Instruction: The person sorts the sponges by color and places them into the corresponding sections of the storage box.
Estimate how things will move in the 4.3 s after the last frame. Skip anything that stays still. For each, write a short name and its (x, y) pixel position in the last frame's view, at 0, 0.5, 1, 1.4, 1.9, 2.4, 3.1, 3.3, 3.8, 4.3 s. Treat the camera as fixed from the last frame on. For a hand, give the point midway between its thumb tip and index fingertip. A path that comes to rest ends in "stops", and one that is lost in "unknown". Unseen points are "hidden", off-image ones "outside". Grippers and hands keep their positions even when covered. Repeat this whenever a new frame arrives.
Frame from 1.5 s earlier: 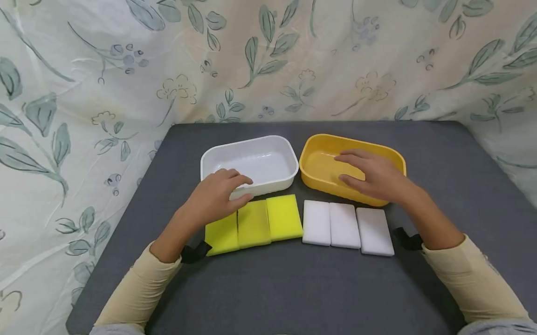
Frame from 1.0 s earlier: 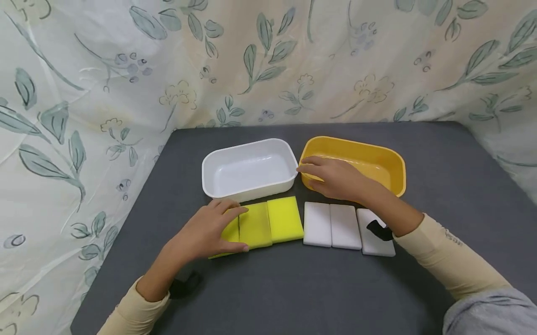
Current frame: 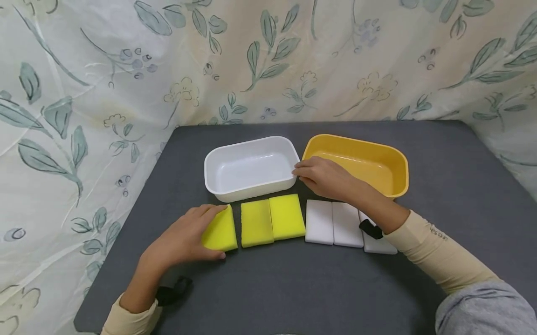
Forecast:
yellow sponge: (220, 229) (225, 215) (229, 202) (231, 196) (233, 188) (233, 181) stops
left hand: (227, 231) (232, 217) (235, 204) (238, 198) (239, 184) (240, 180) (241, 187) (242, 189) (244, 186) (245, 182)

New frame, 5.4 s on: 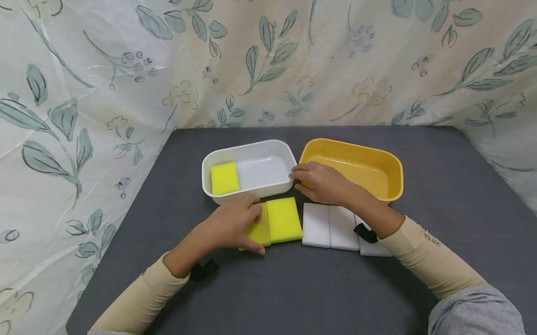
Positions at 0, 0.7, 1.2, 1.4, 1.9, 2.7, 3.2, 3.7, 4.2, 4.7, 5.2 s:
darker yellow sponge: (257, 227) (253, 225) (252, 216) (252, 208) (252, 194) (254, 182) (255, 179) (254, 172) (250, 168) (249, 169) (245, 168)
left hand: (261, 239) (256, 236) (256, 228) (256, 219) (258, 204) (258, 187) (258, 183) (258, 178) (271, 185) (269, 187) (263, 185)

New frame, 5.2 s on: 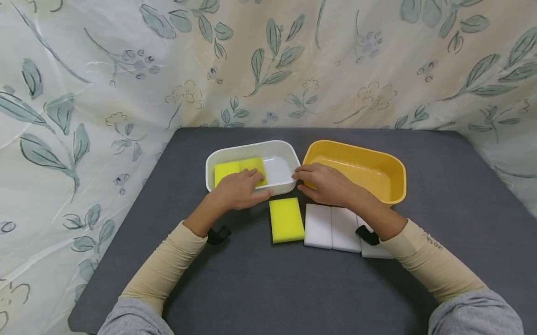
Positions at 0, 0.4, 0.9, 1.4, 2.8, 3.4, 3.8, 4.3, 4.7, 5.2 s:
darker yellow sponge: (253, 169) (254, 175) (248, 186) stops
yellow sponge: (286, 221) (286, 221) (286, 221) (289, 223) (285, 202) (284, 183) (281, 178) (280, 176) stops
left hand: (269, 187) (269, 188) (282, 200) (294, 232) (288, 209) (287, 192) (286, 185) (284, 181) (284, 178) (282, 176)

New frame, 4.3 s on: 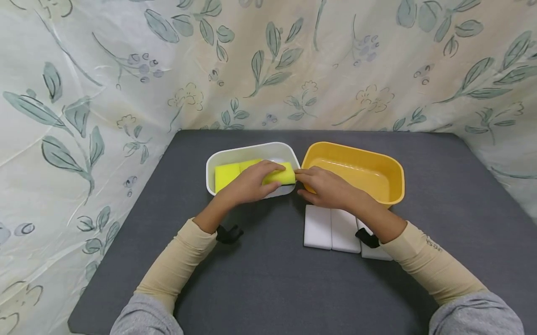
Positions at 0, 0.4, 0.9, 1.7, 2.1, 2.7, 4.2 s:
yellow sponge: (280, 174) (281, 173) (280, 171) (280, 168) (278, 163) stops
white sponge: (318, 227) (318, 227) (318, 227) (318, 227) (318, 227) (318, 227) (319, 209)
left hand: (285, 178) (284, 176) (282, 174) (285, 175) (295, 175) (305, 183) (307, 187)
right hand: (297, 187) (297, 186) (296, 186) (297, 186) (298, 186) (315, 192) (318, 221)

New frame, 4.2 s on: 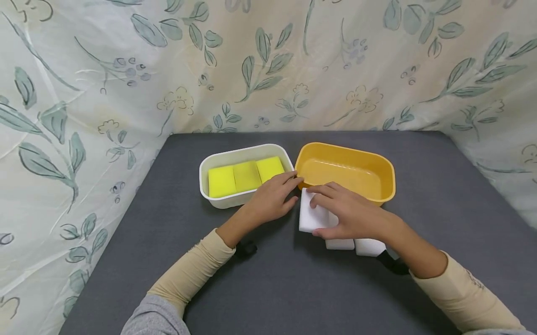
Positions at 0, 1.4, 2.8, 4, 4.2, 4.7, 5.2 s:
white sponge: (315, 211) (315, 184) (312, 178) (312, 171) stops
right hand: (315, 224) (316, 191) (316, 181) (307, 184) (306, 185) (314, 190) (326, 224)

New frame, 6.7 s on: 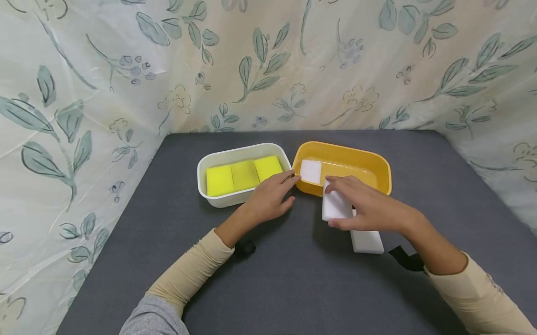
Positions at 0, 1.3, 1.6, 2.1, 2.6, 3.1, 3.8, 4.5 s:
white sponge: (336, 202) (338, 185) (338, 186) (336, 184) (335, 182) (336, 179) (333, 177) (335, 174)
right hand: (330, 211) (334, 191) (337, 190) (335, 188) (334, 185) (335, 185) (337, 187) (350, 193)

